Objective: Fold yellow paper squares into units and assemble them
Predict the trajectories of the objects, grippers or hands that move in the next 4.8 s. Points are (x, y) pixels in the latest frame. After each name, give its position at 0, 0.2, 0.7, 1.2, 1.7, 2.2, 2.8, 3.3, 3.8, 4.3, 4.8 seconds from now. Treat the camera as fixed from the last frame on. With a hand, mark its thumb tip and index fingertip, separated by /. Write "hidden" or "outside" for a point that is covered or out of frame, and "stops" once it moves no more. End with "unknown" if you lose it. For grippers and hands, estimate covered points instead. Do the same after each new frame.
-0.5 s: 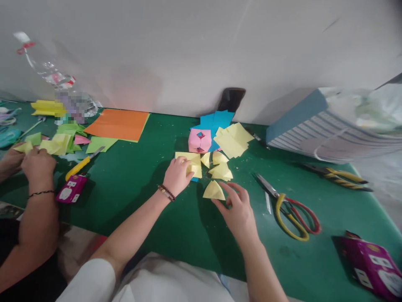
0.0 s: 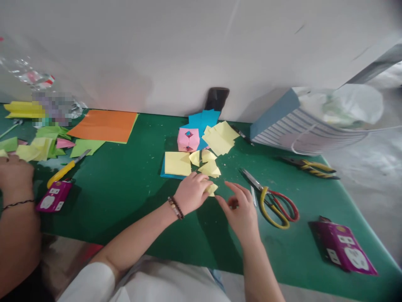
small folded yellow paper unit: (195, 158) (195, 158) (196, 157) (200, 169) (202, 183) stops
left hand: (209, 190)/(213, 184) (207, 189)/(215, 182) (191, 161)/(196, 160) (195, 166)/(194, 169) (200, 182)/(204, 175) (199, 189)/(203, 178) (195, 189)/(204, 183) (196, 186)/(206, 182) (195, 178)/(206, 179) (194, 186)/(201, 177) (197, 186)/(199, 178)
right hand: (219, 194)/(224, 183) (212, 194)/(214, 183) (212, 190)/(215, 180) (217, 183)/(218, 171) (219, 181)/(218, 178) (213, 189)/(214, 180) (212, 195)/(210, 181) (214, 190)/(211, 183) (213, 190)/(210, 182) (211, 190)/(208, 182) (205, 194)/(206, 181)

